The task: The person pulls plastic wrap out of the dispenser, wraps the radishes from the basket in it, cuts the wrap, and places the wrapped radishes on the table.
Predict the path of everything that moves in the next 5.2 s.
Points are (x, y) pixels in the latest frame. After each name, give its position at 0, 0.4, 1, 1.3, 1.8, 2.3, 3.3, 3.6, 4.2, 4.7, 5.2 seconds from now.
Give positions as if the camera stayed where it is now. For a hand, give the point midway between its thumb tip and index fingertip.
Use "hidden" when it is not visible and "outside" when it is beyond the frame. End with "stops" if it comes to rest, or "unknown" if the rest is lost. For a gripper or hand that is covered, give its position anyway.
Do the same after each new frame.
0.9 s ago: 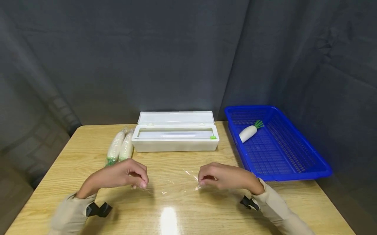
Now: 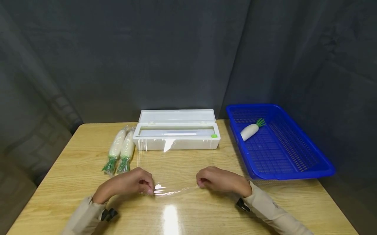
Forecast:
right hand: (204, 187) (203, 188) (202, 191) (201, 189) (201, 188) (200, 185) (222, 160) (234, 150) (255, 139) (261, 132) (261, 128)

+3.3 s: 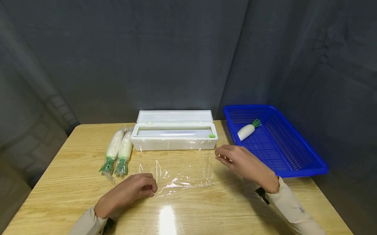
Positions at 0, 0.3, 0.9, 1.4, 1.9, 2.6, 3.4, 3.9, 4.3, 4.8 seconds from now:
left hand: (156, 196) (155, 196) (154, 195) (156, 194) (156, 192) (156, 181) (147, 165) (143, 155) (140, 147) unknown
right hand: (220, 159) (231, 150) (252, 139) (257, 132) (258, 128) (253, 132) (251, 136) stops

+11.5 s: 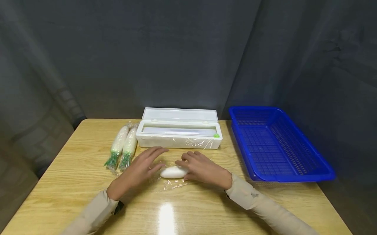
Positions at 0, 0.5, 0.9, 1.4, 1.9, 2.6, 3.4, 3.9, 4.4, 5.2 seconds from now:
clear plastic wrap sheet: (179, 161) (179, 161) (180, 161) (179, 160) (179, 159) (179, 158) (180, 156) (181, 154) stops
white radish with green leaves: (178, 172) (182, 171) (182, 171) (182, 171) (181, 169) (181, 168) (182, 163) (182, 159) (181, 158) (182, 155)
left hand: (167, 158) (171, 186) (165, 193) (158, 187) (159, 177) (162, 164) (176, 169) (176, 164) (172, 160) (171, 160)
right hand: (182, 175) (199, 176) (210, 182) (211, 180) (210, 172) (208, 166) (203, 161) (199, 161) (196, 161) (196, 157)

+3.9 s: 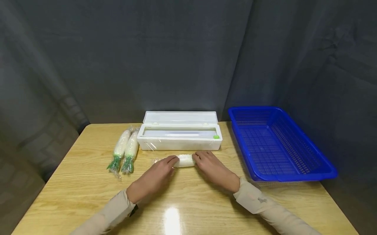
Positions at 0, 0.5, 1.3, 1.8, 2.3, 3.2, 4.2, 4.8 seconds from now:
clear plastic wrap sheet: (181, 156) (181, 156) (182, 154) (181, 154) (183, 154) (182, 155) (180, 155) (190, 158)
white radish with green leaves: (183, 161) (182, 159) (183, 157) (182, 156) (183, 155) (182, 156) (181, 156) (190, 158)
left hand: (177, 166) (173, 162) (172, 162) (172, 160) (179, 158) (170, 156) (167, 160) (191, 150)
right hand: (199, 162) (197, 162) (196, 158) (195, 158) (195, 159) (204, 156) (190, 158) (201, 145)

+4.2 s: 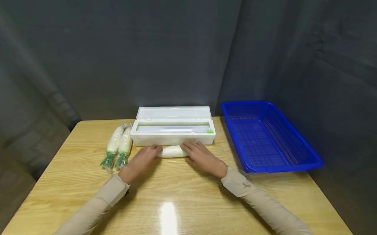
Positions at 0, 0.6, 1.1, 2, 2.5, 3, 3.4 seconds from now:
clear plastic wrap sheet: (174, 151) (184, 153) stops
white radish with green leaves: (174, 151) (184, 153) stops
left hand: (161, 156) (184, 146) (197, 139) (208, 132) stops
right hand: (184, 153) (195, 140) (206, 131) (209, 135) stops

